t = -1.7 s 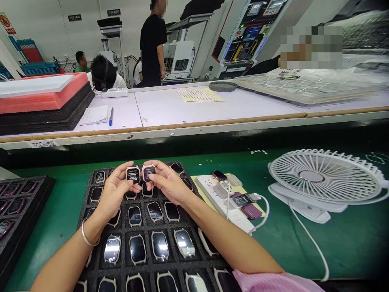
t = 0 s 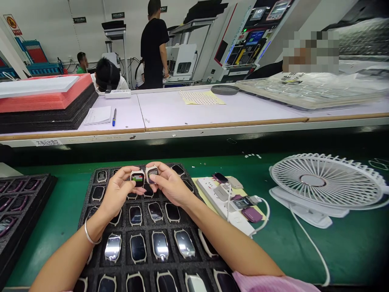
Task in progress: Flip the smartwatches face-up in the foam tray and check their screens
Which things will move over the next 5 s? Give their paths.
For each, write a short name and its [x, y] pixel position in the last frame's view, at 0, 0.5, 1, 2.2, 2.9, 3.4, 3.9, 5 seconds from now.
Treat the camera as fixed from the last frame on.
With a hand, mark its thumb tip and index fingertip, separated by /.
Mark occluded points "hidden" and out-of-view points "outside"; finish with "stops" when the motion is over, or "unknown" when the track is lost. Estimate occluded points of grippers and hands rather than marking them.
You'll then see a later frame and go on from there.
silver-cased smartwatch: [137, 179] [137, 179] [137, 176] [136, 178] [152, 230] [148, 237] [144, 246] [133, 173]
silver-cased smartwatch: [152, 174] [152, 175] [152, 174] [151, 175] [149, 170] [160, 186] [181, 221] [151, 171]
left hand: [139, 181]/[138, 170] [138, 178]/[137, 170] [137, 181]/[137, 167] [136, 178]/[137, 169] [155, 240]/[152, 183] unknown
right hand: [149, 175]/[147, 168] [150, 178]/[146, 168] [151, 180]/[147, 168] [151, 181]/[146, 168] [150, 179]/[145, 160] unknown

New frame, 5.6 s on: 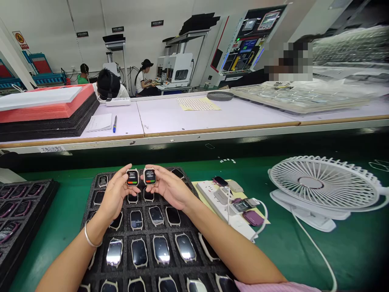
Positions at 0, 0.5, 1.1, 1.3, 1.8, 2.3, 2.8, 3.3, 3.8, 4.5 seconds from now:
silver-cased smartwatch: [132, 177] [131, 184] [134, 182] [133, 180] [134, 181] [138, 183] [139, 181] [130, 133] [106, 68] [116, 97]
silver-cased smartwatch: [150, 176] [159, 184] [156, 178] [157, 177] [155, 178] [156, 179] [155, 176] [153, 129] [141, 57] [149, 92]
left hand: [131, 173]/[132, 165] [123, 185]/[129, 169] [135, 187]/[131, 165] [136, 185]/[132, 165] [142, 188]/[134, 171] [140, 185]/[138, 172] [140, 183]/[138, 170] [131, 142]/[130, 118] [122, 89]/[103, 38] [133, 116]/[117, 72]
right hand: [153, 170]/[146, 167] [162, 192]/[153, 172] [158, 187]/[152, 164] [159, 186]/[154, 165] [156, 185]/[152, 169] [153, 183]/[152, 170] [151, 181]/[151, 169] [158, 116]/[150, 117] [143, 64]/[136, 38] [150, 112]/[143, 74]

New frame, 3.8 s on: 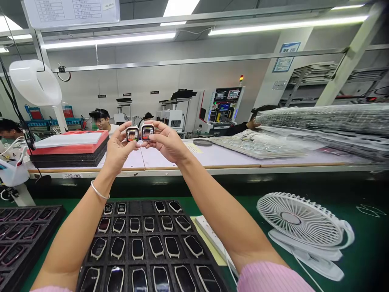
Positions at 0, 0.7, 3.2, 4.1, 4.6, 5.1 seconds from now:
silver-cased smartwatch: [132, 135] [136, 147] [106, 175] [137, 205] stops
silver-cased smartwatch: [147, 132] [151, 146] [165, 180] [148, 202] [148, 204] [148, 207]
silver-cased smartwatch: [160, 206] [160, 206] [160, 206] [160, 206] [160, 206] [158, 196]
left hand: [138, 143]/[131, 123] [143, 155]/[136, 136] [108, 177]/[113, 172] [137, 212]/[138, 199] [159, 205]/[157, 204] [159, 197]/[156, 194]
right hand: [148, 136]/[145, 125] [151, 154]/[148, 137] [166, 182]/[161, 181] [147, 210]/[143, 198] [174, 202]/[177, 204] [170, 204]/[169, 201]

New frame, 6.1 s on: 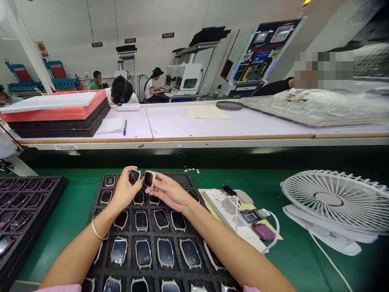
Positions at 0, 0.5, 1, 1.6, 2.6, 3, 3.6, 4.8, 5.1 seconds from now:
silver-cased smartwatch: [134, 177] [135, 178] [138, 181] [138, 181] [139, 182] [139, 181] [139, 182] [143, 178] [145, 180]
silver-cased smartwatch: [148, 179] [151, 180] [154, 180] [155, 182] [156, 183] [156, 183] [156, 183] [158, 178] [159, 179]
left hand: [139, 179]/[137, 169] [140, 181]/[136, 171] [144, 185]/[141, 173] [143, 184]/[141, 174] [145, 185]/[142, 174] [145, 185]/[143, 174] [145, 185]/[143, 174] [143, 175]/[142, 171] [146, 183]/[144, 174]
right hand: [152, 181]/[147, 175] [155, 183]/[146, 174] [159, 183]/[149, 175] [161, 185]/[151, 175] [162, 185]/[151, 176] [163, 185]/[151, 177] [162, 186]/[151, 177] [159, 179]/[155, 171] [158, 182]/[155, 172]

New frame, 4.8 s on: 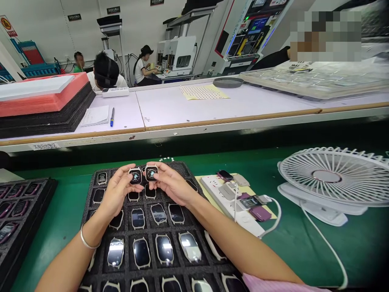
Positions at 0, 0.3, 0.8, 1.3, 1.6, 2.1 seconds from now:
left hand: [134, 172]/[134, 166] [138, 180]/[136, 170] [139, 182]/[137, 172] stops
right hand: [152, 174]/[147, 165] [152, 178]/[148, 167] [151, 179]/[147, 168] [151, 182]/[148, 168] [150, 182]/[148, 169] [150, 178]/[149, 171]

